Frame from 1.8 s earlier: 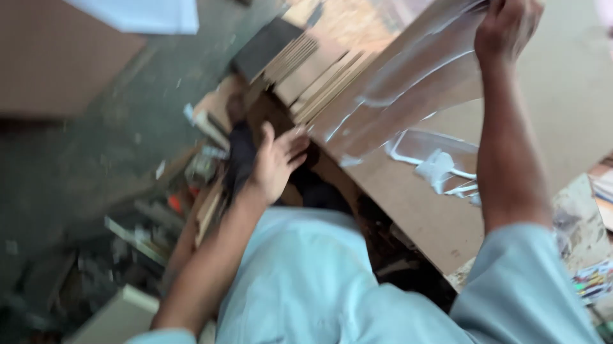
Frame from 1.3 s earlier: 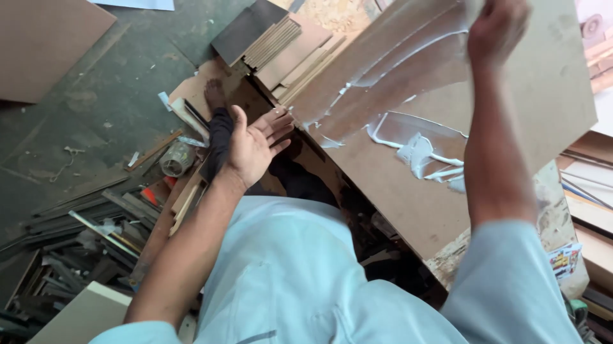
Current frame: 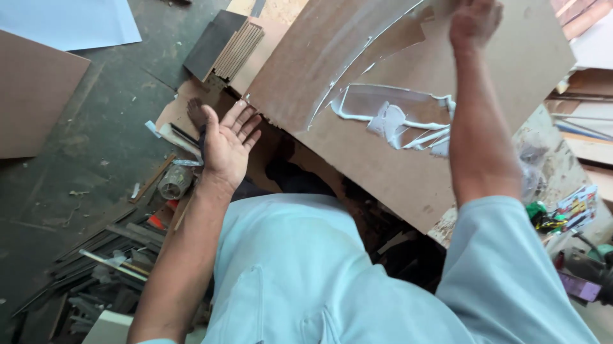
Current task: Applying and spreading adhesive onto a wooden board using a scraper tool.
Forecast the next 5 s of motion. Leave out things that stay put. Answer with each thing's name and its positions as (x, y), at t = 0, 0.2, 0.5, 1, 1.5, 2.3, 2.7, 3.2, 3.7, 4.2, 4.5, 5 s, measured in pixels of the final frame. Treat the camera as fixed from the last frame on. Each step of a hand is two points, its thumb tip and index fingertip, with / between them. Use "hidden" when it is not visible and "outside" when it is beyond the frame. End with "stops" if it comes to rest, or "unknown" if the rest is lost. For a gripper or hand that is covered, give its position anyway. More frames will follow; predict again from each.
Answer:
large brown wooden board: (412, 81) (411, 81) (420, 90) (431, 89) (412, 83) (402, 97) (421, 82) stops
small flat scraper: (333, 83) (322, 97) (338, 102) (364, 111) (309, 149) (297, 141) (290, 136) (381, 44) (315, 100) (439, 43) (350, 128) (301, 166)
left hand: (204, 108)/(248, 101) (209, 106)/(251, 99) (208, 94)/(249, 88) (215, 73)/(252, 72) (238, 91)/(268, 89) (240, 95)/(280, 101) (208, 131)/(229, 133) (193, 188)/(173, 174) (197, 200)/(179, 189) (192, 202)/(177, 191) (196, 213)/(184, 206) (200, 202)/(190, 193)
right hand: outside/(457, 3) (358, 100)/(355, 91) (461, 36)/(462, 39) (384, 100)/(388, 86) (359, 124)/(350, 117) (428, 66)/(431, 61) (307, 141)/(298, 125) (391, 59)/(390, 45) (351, 104)/(349, 96) (446, 64)/(448, 60) (371, 129)/(367, 116) (325, 166)/(313, 152)

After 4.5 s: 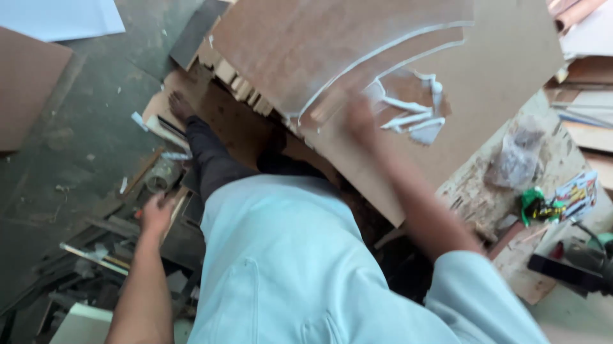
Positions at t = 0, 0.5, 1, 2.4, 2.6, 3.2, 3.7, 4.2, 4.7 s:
small flat scraper: (328, 105) (274, 145) (347, 56) (332, 94) outside (353, 97) (321, 128) (361, 67) (429, 20)
left hand: (172, 198)/(160, 191) (174, 187)/(165, 177) (176, 189)/(167, 181) (215, 190)/(210, 183) (213, 201)/(208, 195) (210, 188)/(217, 184) (211, 165)/(228, 163) (250, 122)/(274, 124) (271, 98)/(297, 104)
right hand: (350, 105)/(345, 92) (300, 145)/(287, 130) (370, 76)/(371, 66) (353, 86)/(343, 77) (445, 1)/outside (365, 96)/(352, 94) (345, 122)/(326, 114) (383, 78)/(377, 77) (426, 33)/(420, 28)

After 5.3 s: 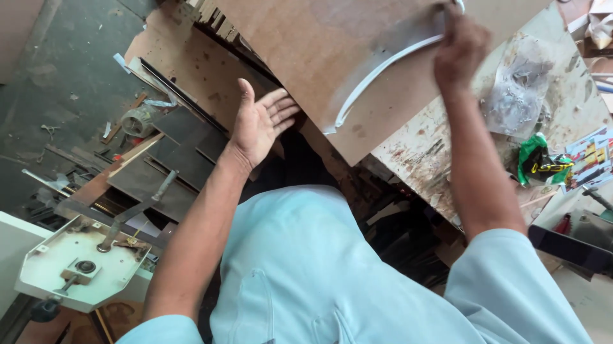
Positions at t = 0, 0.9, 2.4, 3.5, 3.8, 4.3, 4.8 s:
large brown wooden board: (369, 43) (372, 60) (407, 80) (378, 83) (385, 79) (371, 91) (377, 82)
small flat scraper: (448, 19) (297, 153) (348, 128) (422, 48) (325, 104) (316, 134) (413, 17)
left hand: (235, 81)/(290, 89) (195, 41)/(247, 41) (261, 99)/(310, 103) (248, 98)/(311, 95) (242, 101)/(308, 96) (235, 96)/(305, 96) (234, 103)/(303, 98)
right hand: (441, 33)/(436, 21) (315, 147)/(303, 135) (373, 123)/(361, 111) (435, 47)/(431, 40) (339, 108)/(329, 96) (315, 145)/(311, 127) (419, 19)/(414, 4)

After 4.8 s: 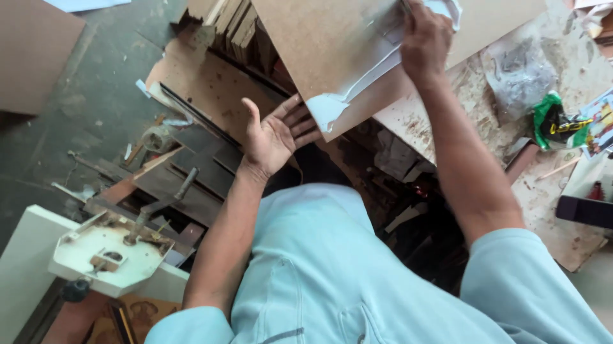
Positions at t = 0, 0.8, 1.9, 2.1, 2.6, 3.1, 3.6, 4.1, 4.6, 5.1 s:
large brown wooden board: (369, 38) (374, 44) (380, 59) (375, 50) (364, 54) (377, 63) (461, 48) outside outside outside
small flat scraper: (406, 11) (321, 146) (425, 56) (368, 103) (400, 52) (374, 96) (417, 63) (506, 36) (475, 71) outside
left hand: (240, 98)/(305, 93) (235, 96)/(302, 90) (244, 91)/(297, 87) (244, 87)/(297, 80) (237, 86)/(292, 77) (228, 95)/(287, 86) (204, 75)/(264, 61) (221, 50)/(233, 51) (223, 0)/(221, 21) outside
right hand: (412, 13)/(406, 0) (344, 134)/(317, 132) (431, 66)/(426, 59) (380, 111)/(359, 98) (411, 53)/(406, 38) (383, 94)/(375, 77) (429, 72)/(418, 72) (513, 39)/(516, 28) (481, 78)/(486, 68) (490, 1)/outside

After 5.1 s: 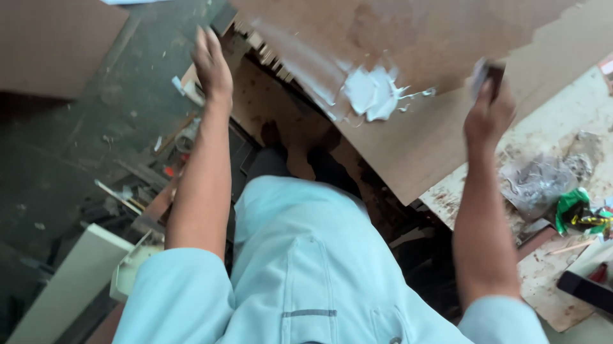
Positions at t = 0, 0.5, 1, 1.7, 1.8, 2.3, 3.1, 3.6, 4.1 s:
large brown wooden board: (421, 62) (395, 50) (395, 50) (395, 50) (395, 50) (423, 66) (445, 56) (431, 62) (431, 62)
small flat scraper: (488, 78) (353, 63) (306, 94) (372, 106) (469, 60) (467, 55) (466, 47) (500, 58) (496, 76)
left hand: (209, 34)/(200, 23) (193, 161)/(190, 168) (195, 159)/(197, 172) (206, 151)/(210, 148) (209, 135)/(216, 131) (258, 40)/(288, 49) outside (195, 118)/(204, 121) (222, 163)/(224, 165)
right hand: (489, 81)/(492, 67) (373, 65)/(372, 53) (344, 100)/(341, 79) (376, 115)/(373, 96) (456, 77)/(458, 63) (439, 89)/(435, 81) (461, 62)/(471, 51) (491, 59)/(492, 47) (485, 94)/(484, 91)

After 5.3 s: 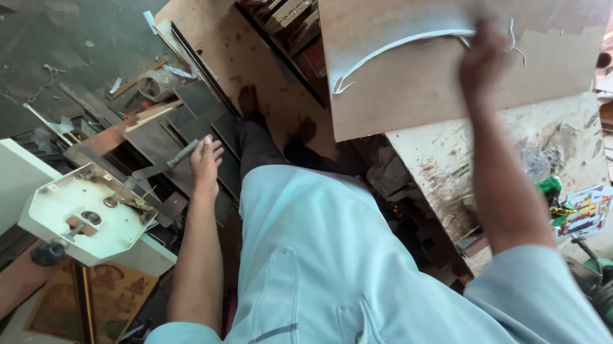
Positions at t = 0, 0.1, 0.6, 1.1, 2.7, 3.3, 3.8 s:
large brown wooden board: (450, 43) (450, 43) (450, 43) (450, 43) (388, 59) (393, 58) (395, 67)
small flat scraper: (482, 17) (505, 9) (481, 28) hidden hidden (460, 81) hidden
left hand: (205, 138)/(210, 136) (205, 137)/(213, 135) (213, 124)/(229, 124) (247, 78)/(286, 84) (303, 63)/(351, 72) (311, 68)/(356, 75) (310, 67)/(355, 73)
right hand: (465, 43)/(465, 29) (491, 19)/(496, 6) (459, 50)/(454, 47) (414, 90)/(411, 81) (442, 107)/(436, 96) (472, 97)/(456, 79) (467, 57)/(462, 57)

